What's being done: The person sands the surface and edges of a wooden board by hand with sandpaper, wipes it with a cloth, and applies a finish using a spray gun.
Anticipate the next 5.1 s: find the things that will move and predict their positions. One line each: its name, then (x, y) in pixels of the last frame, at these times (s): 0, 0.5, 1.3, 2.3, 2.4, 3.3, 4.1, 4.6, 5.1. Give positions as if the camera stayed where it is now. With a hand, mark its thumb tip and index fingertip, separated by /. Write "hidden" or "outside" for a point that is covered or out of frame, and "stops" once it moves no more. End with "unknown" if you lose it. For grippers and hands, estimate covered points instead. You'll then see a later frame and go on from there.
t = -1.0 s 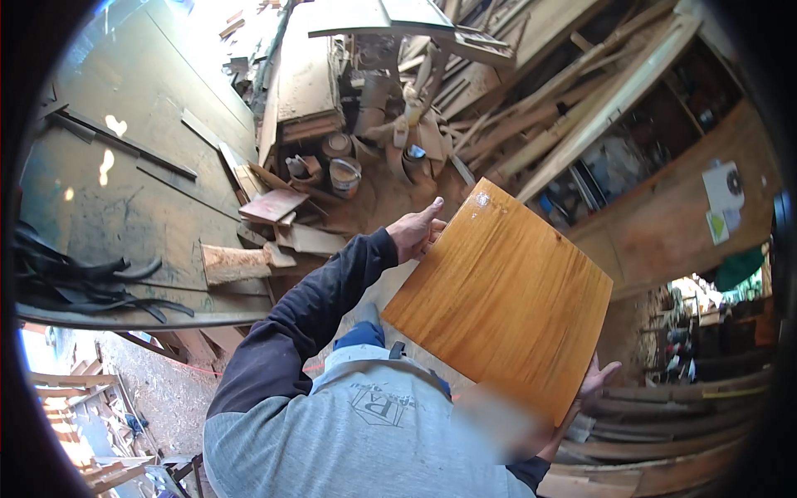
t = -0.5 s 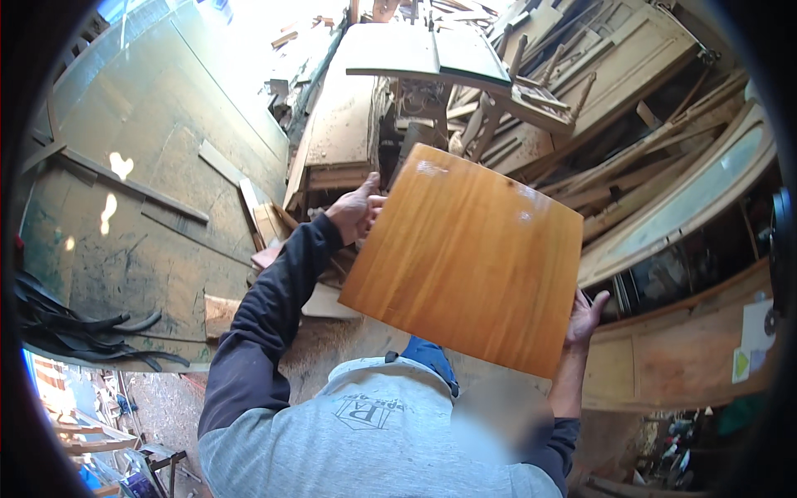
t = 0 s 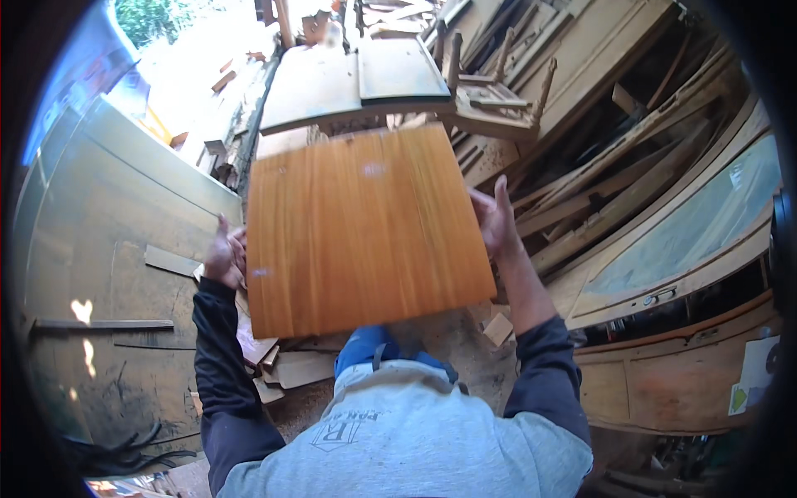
varnished wooden board: (365, 228) (380, 68) outside (490, 14) (480, 8) (396, 18) (398, 86) stops
left hand: (219, 212)/(259, 223) (247, 27)/(290, 41) outside outside/(438, 3) outside (311, 8)/(323, 26) (320, 84)/(332, 105) (325, 81)/(334, 103) (326, 81)/(335, 100)
right hand: (507, 178)/(450, 183) (550, 32)/(498, 32) (583, 9)/outside (573, 34)/(556, 36) (565, 33)/(546, 34) outside/(447, 9) (471, 71)/(446, 86) (467, 72)/(446, 88) (468, 72)/(454, 92)

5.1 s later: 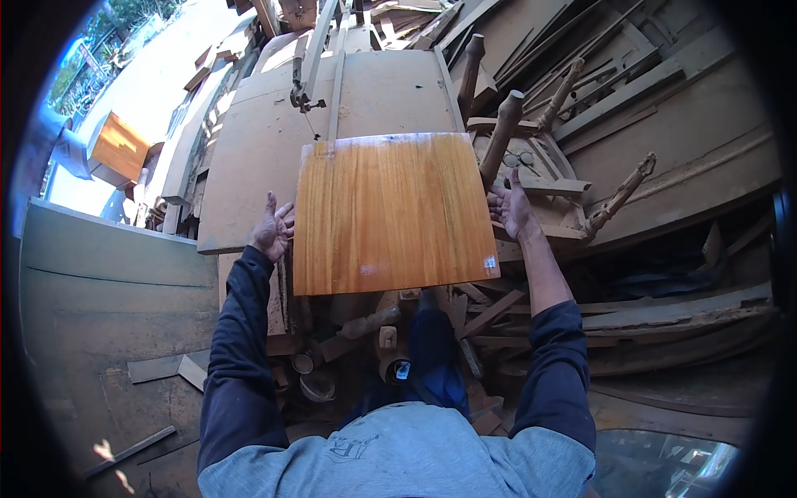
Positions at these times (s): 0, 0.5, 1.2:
left hand: (269, 195)/(294, 205) (282, 195)/(299, 207) (255, 247)/(274, 246)
right hand: (516, 171)/(485, 188) (515, 175)/(503, 187) (553, 313)/(545, 311)

